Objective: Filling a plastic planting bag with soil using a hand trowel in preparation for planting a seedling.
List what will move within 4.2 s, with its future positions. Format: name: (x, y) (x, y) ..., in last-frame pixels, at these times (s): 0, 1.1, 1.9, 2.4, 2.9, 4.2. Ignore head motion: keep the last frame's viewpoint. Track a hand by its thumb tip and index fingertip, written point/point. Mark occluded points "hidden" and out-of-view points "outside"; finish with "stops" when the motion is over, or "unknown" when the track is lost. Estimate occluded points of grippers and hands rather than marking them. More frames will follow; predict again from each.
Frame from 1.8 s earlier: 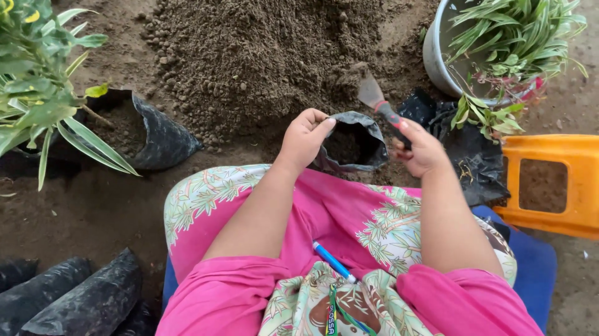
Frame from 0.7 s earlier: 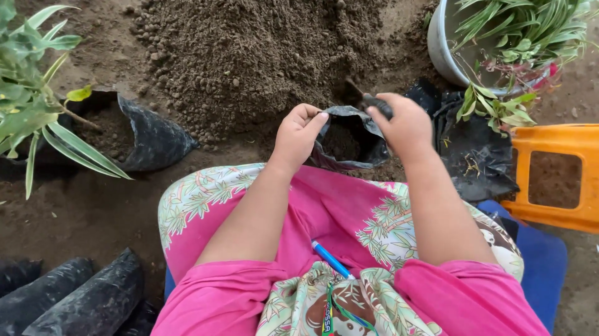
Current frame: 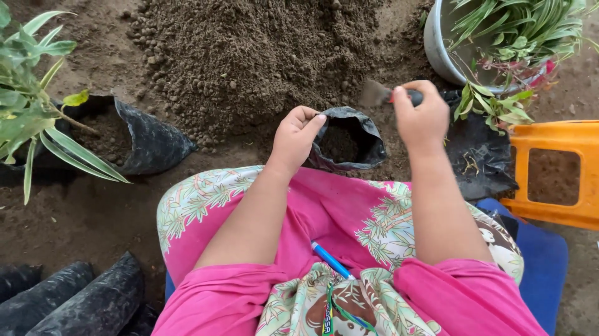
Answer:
metal trowel with red and black handle: (390, 96) (364, 105) (404, 97) (398, 139) (441, 134) (393, 138)
left hand: (320, 116)/(322, 118) (320, 119)/(322, 121) (319, 119)/(320, 120) (322, 116)/(320, 122) (322, 115)/(321, 120) (324, 154)/(313, 169)
right hand: (395, 92)/(398, 90) (384, 115)/(383, 110) (437, 110)/(430, 104) (444, 154)/(436, 136) (517, 134)/(511, 127) (383, 142)/(385, 142)

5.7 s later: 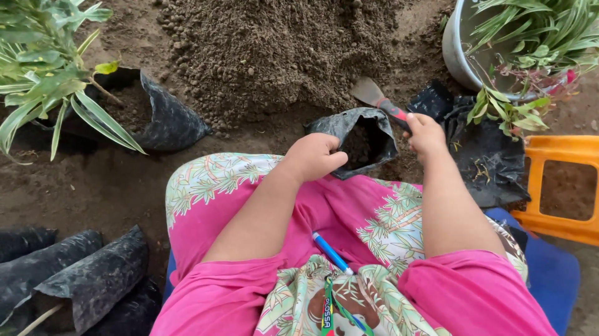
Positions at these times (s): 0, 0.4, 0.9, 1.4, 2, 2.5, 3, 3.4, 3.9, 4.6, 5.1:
metal trowel with red and black handle: (384, 105) (368, 103) (366, 100) (378, 100) (427, 132) (416, 160) (434, 128) (415, 105) (375, 100) (375, 104) (367, 99)
left hand: (345, 156)/(327, 163) (343, 148)/(329, 157) (341, 144)/(334, 153) (338, 142)/(333, 149) (332, 144)/(322, 152) (308, 192)/(298, 177) (314, 171)/(305, 159) (316, 158)/(306, 147) (319, 153)/(308, 145) stops
right hand: (408, 116)/(408, 116) (386, 117)/(387, 116) (383, 119)/(384, 117) (394, 117)/(396, 117) (447, 160)/(445, 149) (431, 192)/(444, 175) (447, 154)/(447, 150) (428, 122)/(427, 120) (389, 116)/(387, 114) (383, 119)/(386, 112) (367, 110)/(366, 108)

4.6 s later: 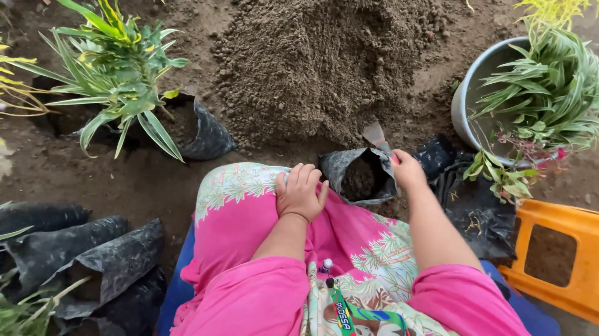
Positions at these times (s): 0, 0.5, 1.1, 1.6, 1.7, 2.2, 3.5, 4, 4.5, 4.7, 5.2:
metal trowel with red and black handle: (382, 145) (374, 142) (417, 147) (421, 168) (436, 137) (388, 115) (416, 112) (410, 111) (400, 116) (413, 108) (393, 121)
right hand: (386, 159)/(390, 153) (372, 152)/(372, 148) (426, 166)/(433, 154) (432, 191)/(442, 174) (436, 163)/(448, 150) (385, 131)/(394, 119) (415, 126)/(423, 115) (404, 126)/(411, 116) (399, 133)/(405, 122) (412, 121)/(419, 110) (393, 136)/(398, 124)

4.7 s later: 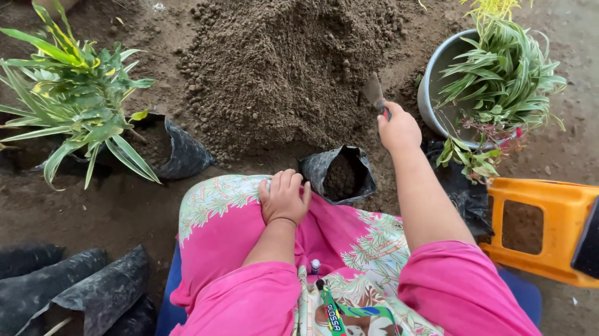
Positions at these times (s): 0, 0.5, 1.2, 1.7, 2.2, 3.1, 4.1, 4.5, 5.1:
metal trowel with red and black handle: (380, 105) (363, 119) (364, 136) (372, 136) (398, 147) (388, 104) (382, 98) (373, 112) (375, 113)
right hand: (381, 117)/(386, 106) (364, 133)/(368, 121) (367, 145)/(372, 138) (378, 146)/(381, 137) (416, 160)/(413, 142) (390, 120)/(396, 105) (381, 111)/(388, 99) (374, 122)/(377, 110) (375, 125)/(381, 114)

